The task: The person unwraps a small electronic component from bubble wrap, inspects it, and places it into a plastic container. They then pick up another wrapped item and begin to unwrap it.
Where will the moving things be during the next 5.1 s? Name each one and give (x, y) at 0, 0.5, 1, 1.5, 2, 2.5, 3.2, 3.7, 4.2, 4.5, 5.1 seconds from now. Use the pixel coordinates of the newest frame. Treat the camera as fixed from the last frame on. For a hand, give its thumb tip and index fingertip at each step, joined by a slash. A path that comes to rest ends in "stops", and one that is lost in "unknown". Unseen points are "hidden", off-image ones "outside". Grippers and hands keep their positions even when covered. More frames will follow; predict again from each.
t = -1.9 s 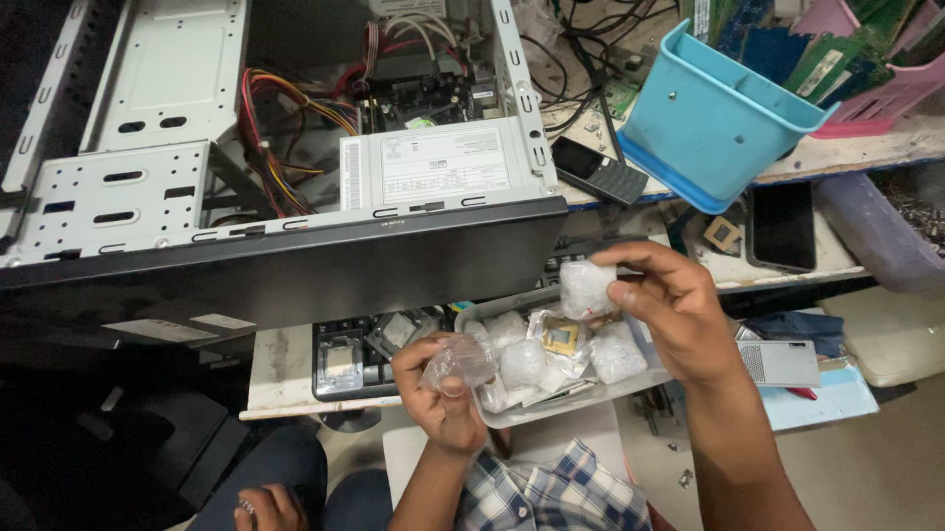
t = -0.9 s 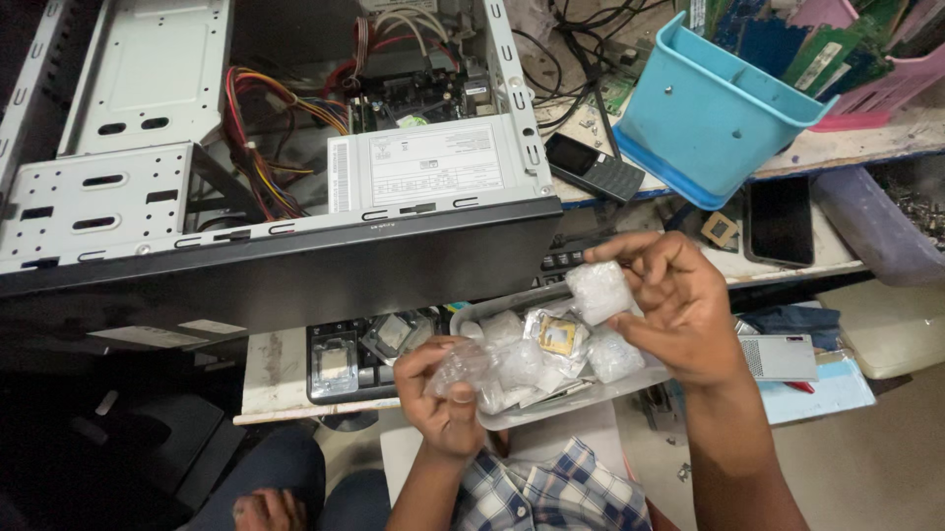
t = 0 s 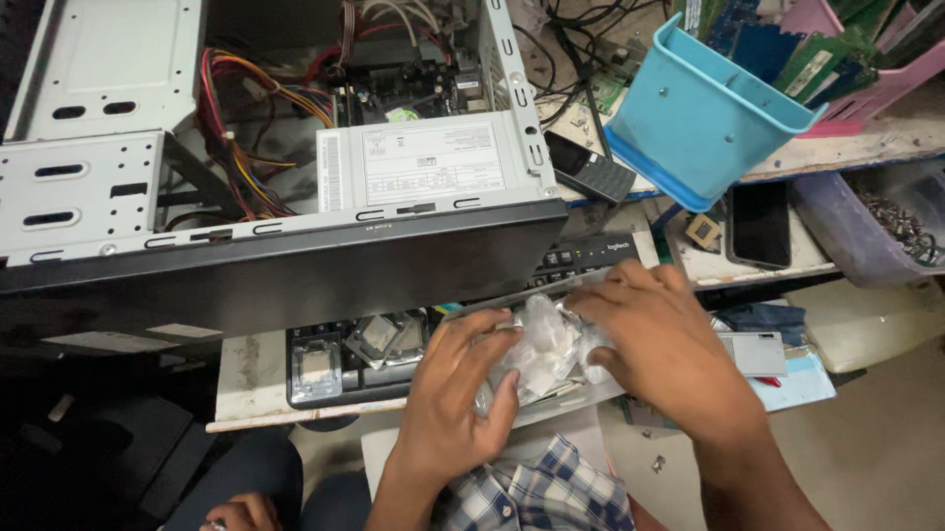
clear plastic CPU clamshell case: (499, 372) hidden hidden hidden hidden (529, 339) (536, 335) (527, 331) (543, 364) stops
clear plastic CPU clamshell case: hidden hidden hidden (571, 320) (572, 293) (567, 328) (580, 312) (584, 284) (616, 326) (624, 337) (620, 355)
square CPU chip: hidden hidden hidden hidden (572, 293) (567, 331) (580, 312) (596, 318) (616, 326) (624, 337) (620, 355)
square CPU chip: hidden hidden hidden hidden hidden hidden hidden (529, 331) (545, 361) (544, 360) (539, 366)
left hand: (513, 379)/(511, 335) (522, 377)/(521, 340) (531, 376)/(529, 336) (537, 381)/(535, 339) (556, 384)/(534, 323) (550, 351)/(535, 318) (564, 359)/(528, 357) (512, 333)/(515, 338) (525, 368)/(529, 324) (520, 366)/(522, 318) (522, 382)/(522, 324)
right hand: (599, 364)/(570, 307) (602, 355)/(567, 315) (565, 334)/(563, 294) (571, 336)/(567, 304) (595, 292)/(593, 274) (582, 331)/(574, 301) (580, 339)/(570, 296) (595, 309)/(574, 287) (585, 345)/(592, 339) (583, 342)/(593, 347) (580, 366)/(585, 359)

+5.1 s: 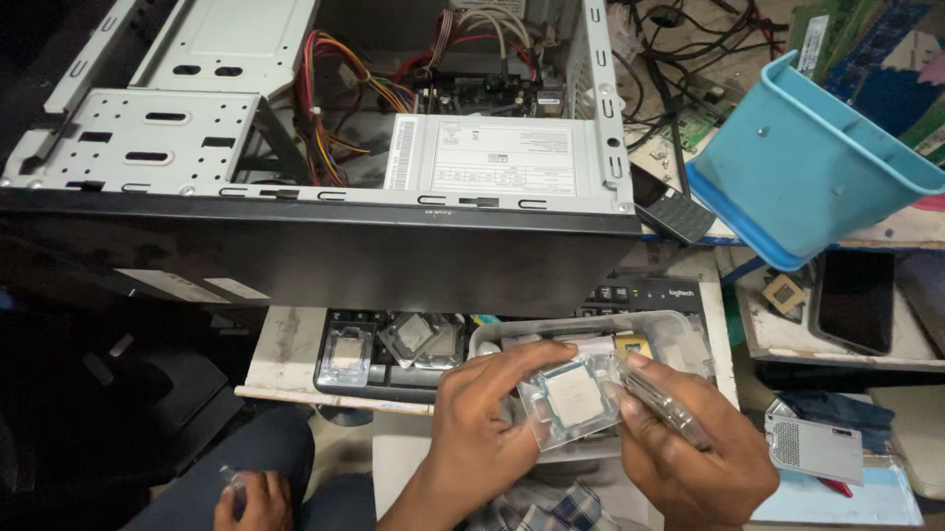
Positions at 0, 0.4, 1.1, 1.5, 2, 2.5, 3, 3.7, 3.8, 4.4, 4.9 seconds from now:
clear plastic CPU clamshell case: (570, 398) (558, 381) (535, 395) (528, 393) (522, 393) (524, 393) (524, 392) (525, 390) (523, 389) (529, 395) hidden
clear plastic CPU clamshell case: (664, 404) (641, 356) (606, 376) (602, 377) (596, 378) (597, 378) (597, 378) (597, 381) (598, 381) (598, 384) (572, 388)
square CPU chip: (664, 404) (636, 357) (609, 374) (603, 375) (599, 377) (599, 376) (598, 377) (600, 379) (600, 380) (601, 381) (562, 381)
square CPU chip: (573, 397) (558, 377) hidden hidden hidden hidden hidden hidden hidden hidden hidden
left hand: (552, 410)/(563, 348) (589, 418)/(563, 334) (571, 403)/(567, 335) (551, 398)/(561, 333) (546, 392)/(556, 334) (548, 391)/(558, 333) (549, 391)/(557, 333) (549, 385)/(562, 333) (546, 386)/(562, 333) (559, 388)/(568, 344) (607, 433)/(574, 344)
right hand: (617, 407)/(625, 400) (614, 386)/(630, 375) (631, 382)/(650, 388) (625, 389)/(646, 397) (619, 386)/(640, 395) (621, 389)/(641, 398) (621, 386)/(636, 395) (620, 396)/(639, 402) (618, 399)/(637, 403) (617, 403)/(627, 401) (583, 466)/(609, 377)

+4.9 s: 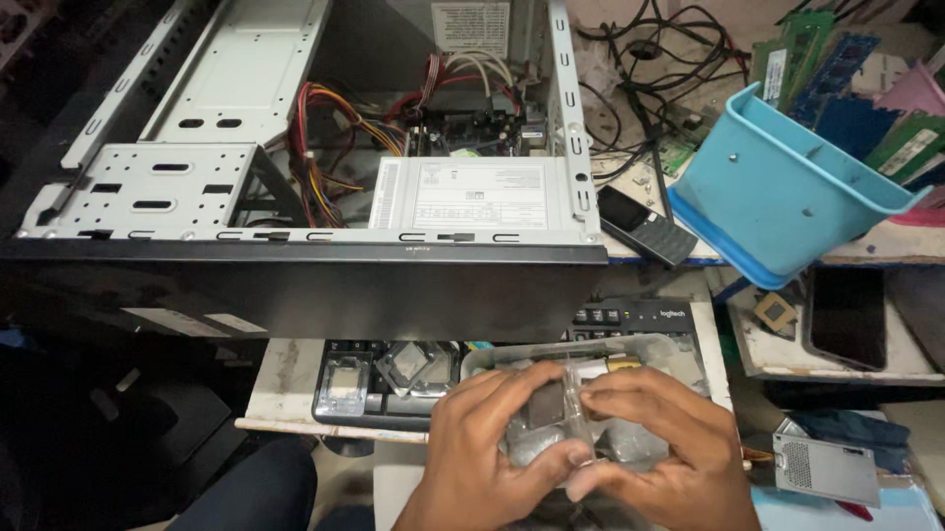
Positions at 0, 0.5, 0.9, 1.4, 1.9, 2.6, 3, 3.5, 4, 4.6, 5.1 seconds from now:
clear plastic CPU clamshell case: hidden hidden hidden hidden hidden hidden hidden (549, 431) (551, 422) (544, 410) (545, 383)
clear plastic CPU clamshell case: (555, 410) (568, 417) (561, 413) (557, 408) (573, 370) (542, 390) (543, 412) (552, 404) (557, 399) hidden hidden
square CPU chip: (545, 404) (552, 414) (552, 411) (548, 408) (551, 386) (550, 397) (593, 389) (643, 380) (644, 392) (685, 380) (610, 385)
left hand: (589, 454)/(555, 368) (598, 481)/(559, 369) (583, 443)/(553, 364) (578, 436)/(548, 356) (544, 417)/(545, 353) (536, 394)/(519, 427) (540, 395)/(553, 409) (540, 395)/(557, 404) (540, 396)/(558, 400) (557, 406)/(559, 371) (535, 395)/(540, 344)
right hand: (568, 488)/(590, 399) (585, 470)/(585, 388) (592, 441)/(580, 378) (587, 436)/(580, 369) (641, 389)/(645, 337) (559, 420)/(562, 366) (571, 442)/(598, 422) (654, 392)/(672, 383) (654, 410)/(679, 418) (703, 412)/(743, 387) (630, 412)/(639, 391)

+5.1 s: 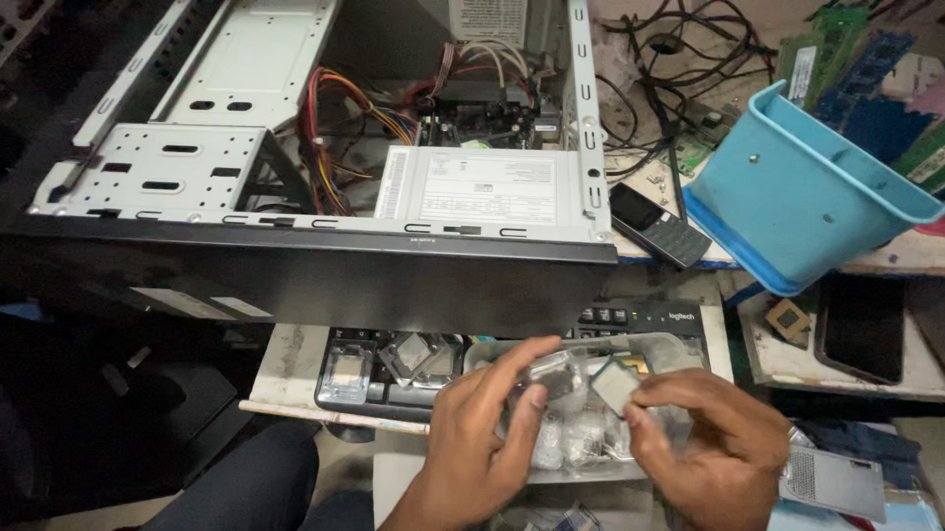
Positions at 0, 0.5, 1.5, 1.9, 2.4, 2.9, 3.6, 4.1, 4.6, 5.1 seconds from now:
clear plastic CPU clamshell case: (549, 381) (576, 381) (566, 403) (577, 398) (557, 395) (498, 368) (524, 388) (533, 374) (543, 393) (506, 431)
square CPU chip: (616, 385) (627, 365) (635, 405) (640, 425) (632, 405) (584, 404) hidden hidden hidden hidden
square CPU chip: (552, 381) (554, 388) (558, 400) (560, 408) (538, 429) (517, 449) (528, 462) (534, 445) (542, 426) (550, 402)
left hand: (538, 392)/(546, 340) (530, 417)/(577, 373) (600, 462)/(558, 344) (592, 441)/(562, 349) (569, 432)/(550, 348) (450, 447)/(471, 315) (485, 460)/(496, 326) (526, 432)/(501, 316) (599, 451)/(555, 341) (570, 457)/(547, 366)
right hand: (635, 413)/(645, 393) (619, 395)/(618, 349) (598, 432)/(588, 423) (603, 431)/(601, 437) (590, 401)/(591, 382) (547, 484)/(533, 440) (552, 469)/(527, 440) (543, 450)/(534, 437) (641, 377)/(662, 367) (578, 403)/(573, 393)

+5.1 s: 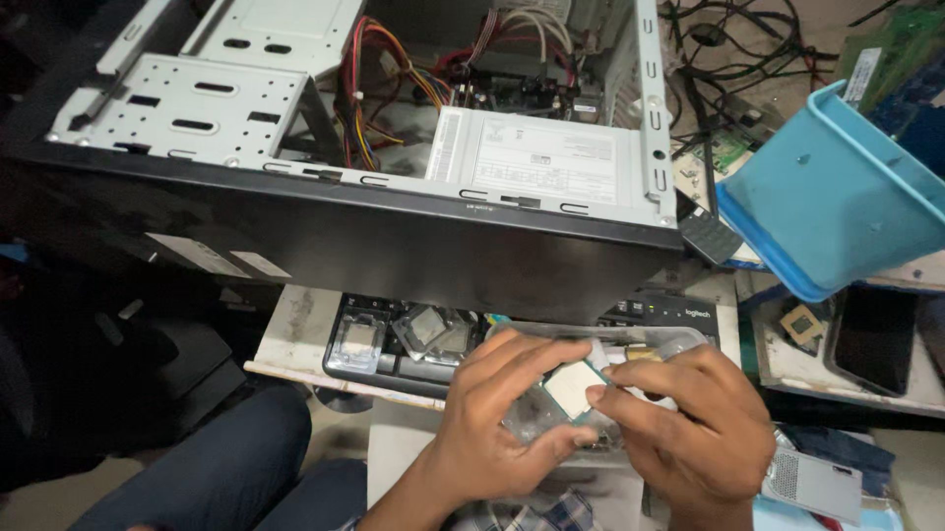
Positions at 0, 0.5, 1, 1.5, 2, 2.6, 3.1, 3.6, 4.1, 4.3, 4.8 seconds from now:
clear plastic CPU clamshell case: (529, 413) (523, 410) (522, 410) (526, 410) (523, 417) (522, 420) (526, 385) (510, 377) (537, 384) (681, 353) (682, 348)
square CPU chip: hidden hidden hidden (625, 416) outside hidden hidden (805, 323) stops
square CPU chip: (576, 388) (570, 381) (567, 381) (597, 393) outside hidden hidden (793, 334) stops
left hand: (592, 443)/(574, 352) (592, 431)/(568, 333) (594, 429)/(566, 328) (567, 424)/(570, 361) (577, 432)/(565, 377) (570, 428)/(561, 381) (536, 382)/(534, 342) (505, 371)/(509, 329) (539, 409)/(547, 341) (524, 449)/(568, 369) (485, 444)/(525, 407)
right hand: (600, 391)/(600, 381) (602, 381)/(608, 378) (600, 387)/(610, 380) (578, 401)/(598, 356) outside (784, 305)/(814, 286) (793, 306)/(810, 298) (712, 408)/(755, 365) (614, 405)/(614, 361) (694, 340)/(711, 305) (704, 347)/(725, 330)

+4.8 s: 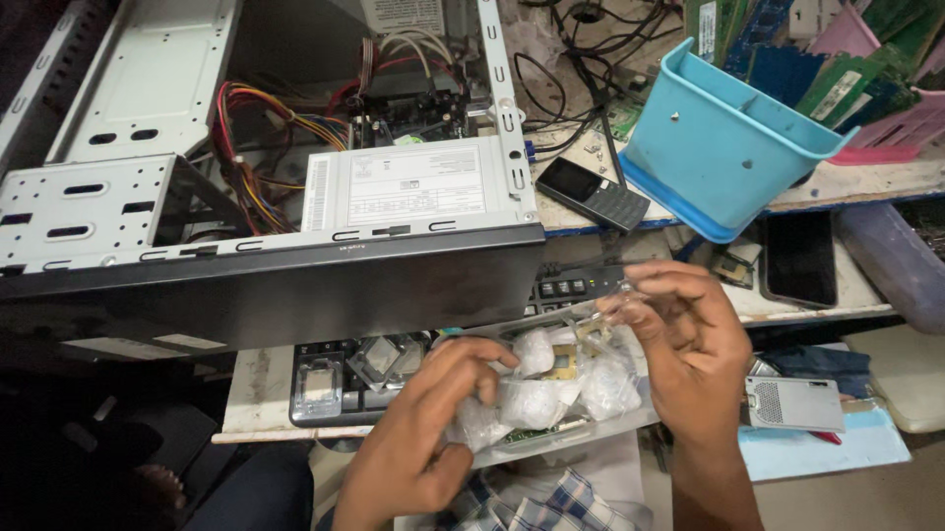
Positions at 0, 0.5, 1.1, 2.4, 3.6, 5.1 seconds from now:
clear plastic CPU clamshell case: (613, 313) (605, 329) (587, 354) (553, 341) hidden hidden
white bubble-wrapped packet: (530, 403) (530, 403) hidden (533, 388) (535, 366) hidden
left hand: (446, 453)/(475, 408) (513, 390)/(517, 345) (544, 415)/(556, 354) (505, 411)/(516, 383) (534, 398)/(518, 339) (564, 428)/(577, 343)
right hand: (631, 307)/(647, 286) (639, 314)/(646, 308) (600, 367)/(613, 344) (560, 353)/(570, 340) (557, 414)/(559, 332) (697, 309)/(669, 280)

